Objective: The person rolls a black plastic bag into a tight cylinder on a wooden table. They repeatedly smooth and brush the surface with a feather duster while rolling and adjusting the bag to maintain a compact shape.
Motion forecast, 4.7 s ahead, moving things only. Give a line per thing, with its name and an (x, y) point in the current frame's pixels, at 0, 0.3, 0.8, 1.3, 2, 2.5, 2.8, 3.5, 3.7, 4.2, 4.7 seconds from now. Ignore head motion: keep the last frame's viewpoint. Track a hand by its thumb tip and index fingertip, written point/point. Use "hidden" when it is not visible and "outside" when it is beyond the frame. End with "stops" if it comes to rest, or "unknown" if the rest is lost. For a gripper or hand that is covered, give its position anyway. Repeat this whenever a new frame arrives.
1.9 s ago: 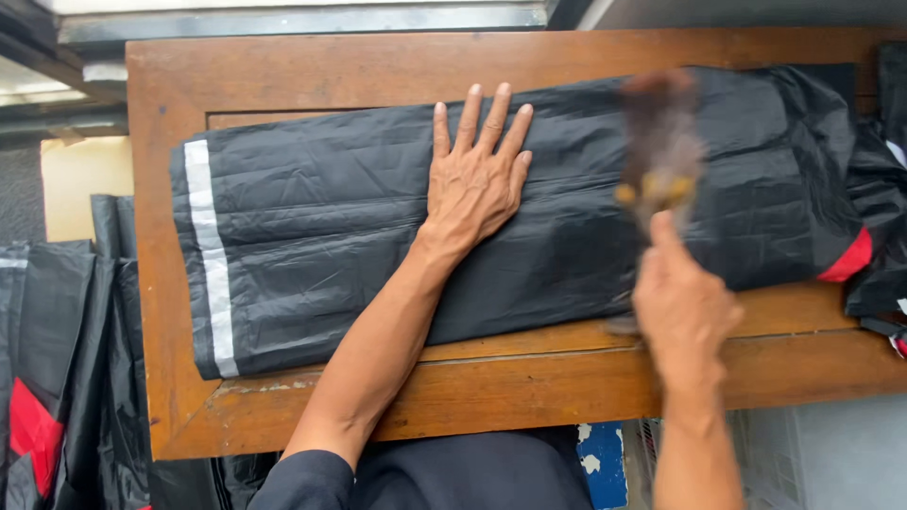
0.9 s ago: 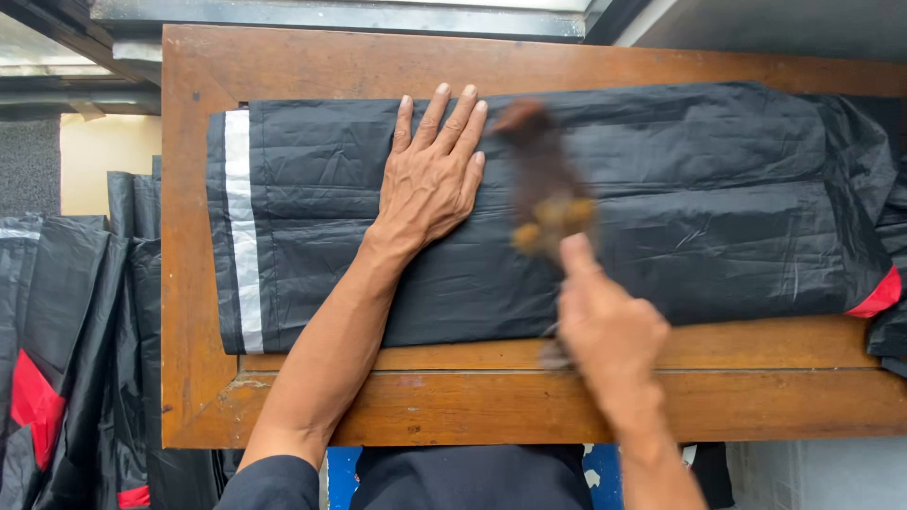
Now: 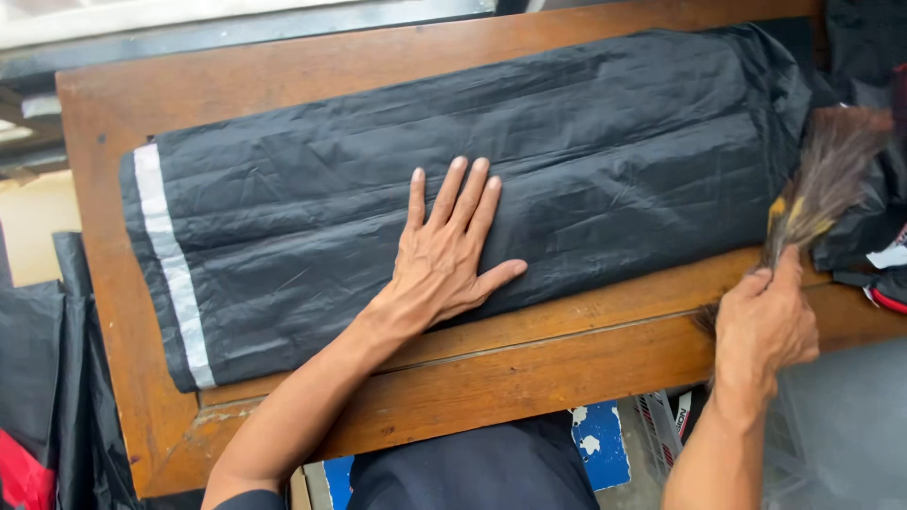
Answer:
black plastic bag with white stripe and red patch: (475, 205) (471, 206) (473, 196) (484, 198) (478, 198) (472, 204) (481, 204) (489, 198) (488, 193) (491, 181) (472, 187)
brown feather duster: (801, 220) (811, 236) (812, 195) (810, 209) (810, 209) (840, 214) (677, 158) (698, 127) (627, 210) (665, 214) (665, 214)
left hand: (525, 263)/(496, 178) (506, 269)/(483, 185) (501, 255)/(486, 184) (479, 249)/(485, 199) (484, 255)/(489, 197) (464, 147)/(435, 95) (467, 148)/(441, 98) (480, 144)/(451, 91) (486, 134)/(458, 84) (512, 145)/(483, 95) (408, 142)/(369, 87)
right hand: (765, 276)/(790, 247) (775, 291)/(807, 265) (770, 223)/(825, 205) (442, 323)/(472, 236) (684, 219)/(722, 178) (793, 286)/(845, 241) (653, 231)/(667, 193) (702, 188)/(710, 146) (638, 267)/(645, 229) (540, 123)/(547, 70) (450, 120)/(472, 76)

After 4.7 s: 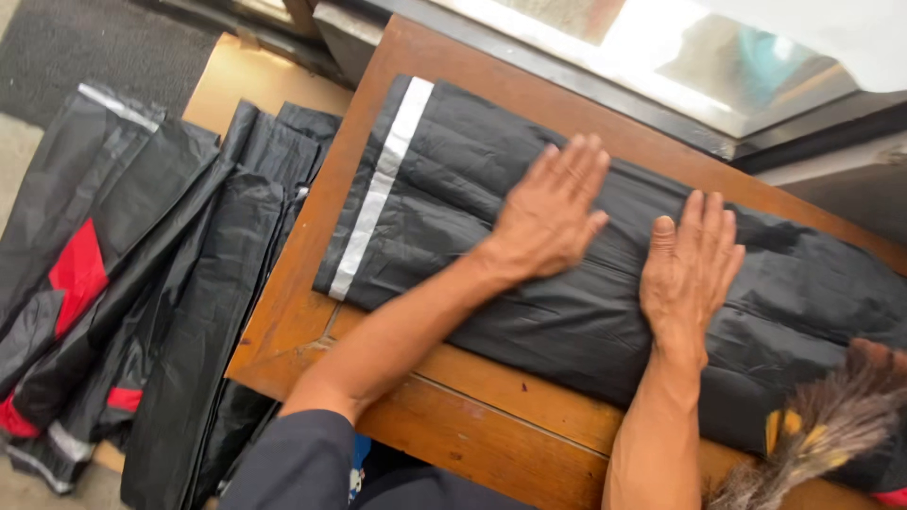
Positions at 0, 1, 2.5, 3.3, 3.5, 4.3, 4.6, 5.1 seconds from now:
black plastic bag with white stripe and red patch: (624, 283) (586, 255) (616, 287) (673, 326) (660, 334) (663, 344) (669, 351) (654, 360)
left hand: (605, 216)/(604, 153) (483, 146)/(471, 112) (465, 149)/(482, 103) (331, 170)/(364, 176) (353, 166)/(350, 196) (485, 248)/(491, 261) (501, 251)/(496, 243) (459, 305)/(495, 287)
right hand: (664, 224)/(698, 196) (555, 293)/(627, 254) (809, 314)/(853, 213) outside/(870, 428) (850, 462)/(837, 437) (796, 445)/(800, 437) (793, 443)/(772, 401) (672, 467)/(723, 417)

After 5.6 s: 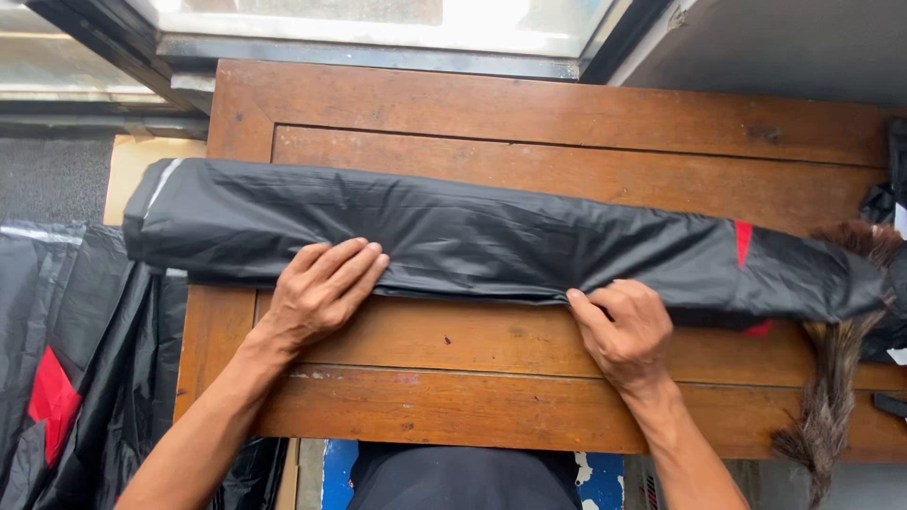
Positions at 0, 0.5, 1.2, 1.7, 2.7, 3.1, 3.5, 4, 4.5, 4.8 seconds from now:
black plastic bag with white stripe and red patch: (503, 246) (464, 235) (479, 230) (501, 235) (499, 235) (501, 235) (502, 233) (516, 237) (507, 237) (508, 235)
brown feather duster: (836, 351) (836, 351) (836, 351) (836, 351) (836, 351) (836, 351) (836, 351) (836, 351) (862, 332) (711, 288)
left hand: (369, 276)/(385, 264) (593, 341)/(631, 225) (599, 310)/(630, 257) (598, 305)/(639, 268) (602, 299)/(622, 273) (621, 309)/(646, 275) (654, 331)/(680, 228) (662, 310)/(696, 269) (651, 307)/(699, 286) (655, 324)/(698, 294)
right hand: (574, 297)/(570, 294) (544, 289)/(553, 281) (678, 218)/(709, 201) (774, 229)/(818, 189) (596, 235)/(662, 193) (671, 232)/(724, 201) (673, 232)/(729, 198) (763, 250)/(803, 230) (862, 363)/outside (742, 294)/(756, 257)

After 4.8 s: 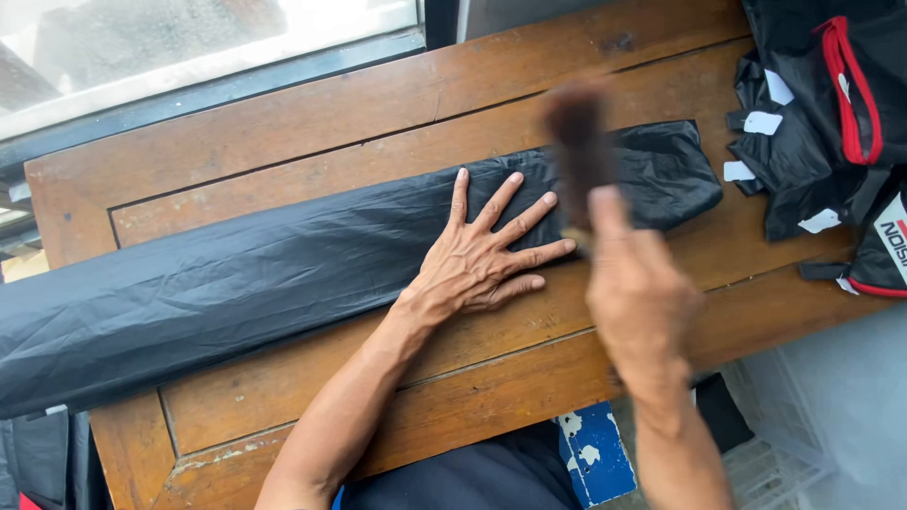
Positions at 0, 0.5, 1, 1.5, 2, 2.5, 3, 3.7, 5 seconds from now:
black plastic bag with white stripe and red patch: (368, 248) (375, 245) (371, 249) (376, 242) (373, 248) (386, 241) (382, 240) (386, 241) (441, 219)
brown feather duster: (595, 227) (663, 210) (636, 207) (573, 211) (635, 194) (660, 193) (554, 198) (585, 202) (595, 201)
left hand: (546, 285)/(575, 242) (541, 271)/(574, 242) (541, 271)/(573, 242) (561, 261)/(570, 240) (465, 280)/(483, 244) (453, 273)/(485, 251) (460, 278)/(484, 252) (461, 274)/(488, 251) (516, 252)/(537, 228)
right hand: (606, 232)/(606, 190) (678, 208)/(674, 173) (653, 215)/(637, 183) (585, 238)/(565, 199) (640, 207)/(636, 170) (675, 213)/(687, 160) (564, 218)/(554, 177) (598, 214)/(589, 180) (615, 216)/(597, 181)

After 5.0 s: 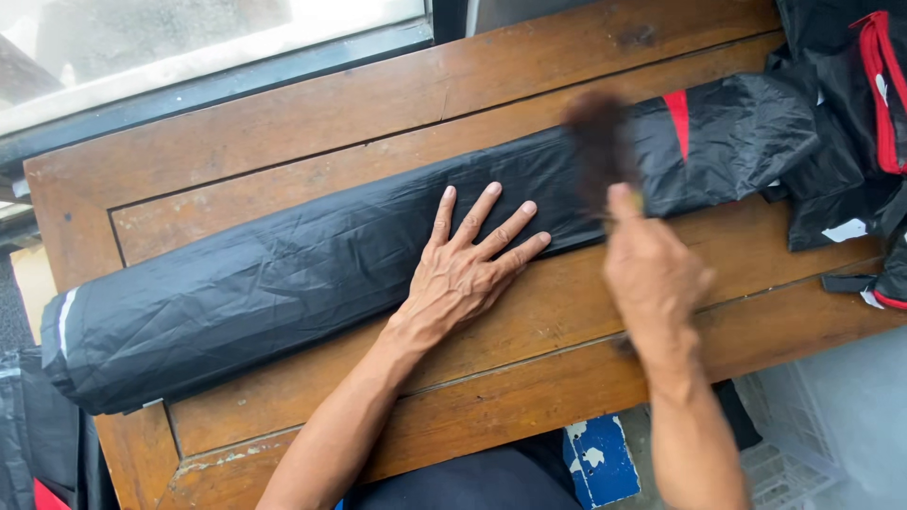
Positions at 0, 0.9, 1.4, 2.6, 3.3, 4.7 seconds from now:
black plastic bag with white stripe and red patch: (446, 227) (450, 220) (433, 222) (442, 221) (444, 223) (420, 234)
brown feather duster: (609, 210) (681, 179) (547, 201) (651, 187) (784, 188) (770, 221)
left hand: (524, 263)/(547, 238) (465, 277)/(485, 235) (447, 275)/(465, 245) (451, 283)/(470, 252) (454, 281)/(469, 251) (493, 287)/(424, 185)
right hand: (630, 226)/(612, 189) (689, 197)/(681, 163) (557, 222)/(540, 184) (643, 213)/(640, 171) (779, 212)/(808, 172) (516, 164)/(578, 101)

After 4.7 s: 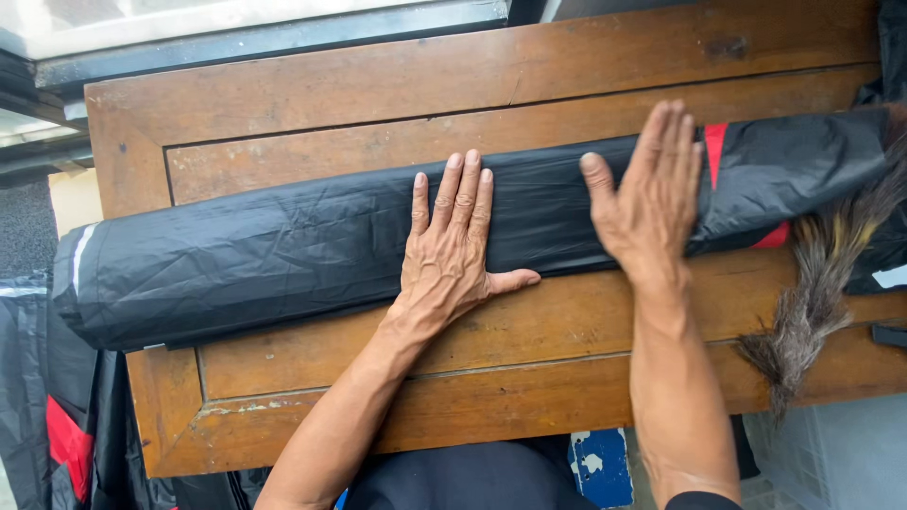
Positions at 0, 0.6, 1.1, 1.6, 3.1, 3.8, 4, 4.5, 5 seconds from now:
black plastic bag with white stripe and red patch: (475, 220) (422, 217) (396, 217) (479, 224) (447, 231) (391, 244) (406, 236) (386, 241) (403, 233)
left hand: (541, 285)/(490, 170) (503, 275)/(486, 169) (477, 270)/(464, 184) (562, 283)/(558, 191) (452, 286)/(399, 191) (399, 258)/(321, 136) (438, 204)/(355, 143) (310, 286)/(190, 218) (236, 263)/(194, 216)
right hand: (585, 162)/(664, 105) (604, 143)/(673, 94) (679, 159)/(748, 121) (546, 201)/(592, 135) (425, 213)/(485, 138) (361, 218)/(375, 162) (368, 211)/(375, 157) (352, 212)/(361, 159) (194, 273)/(204, 194)

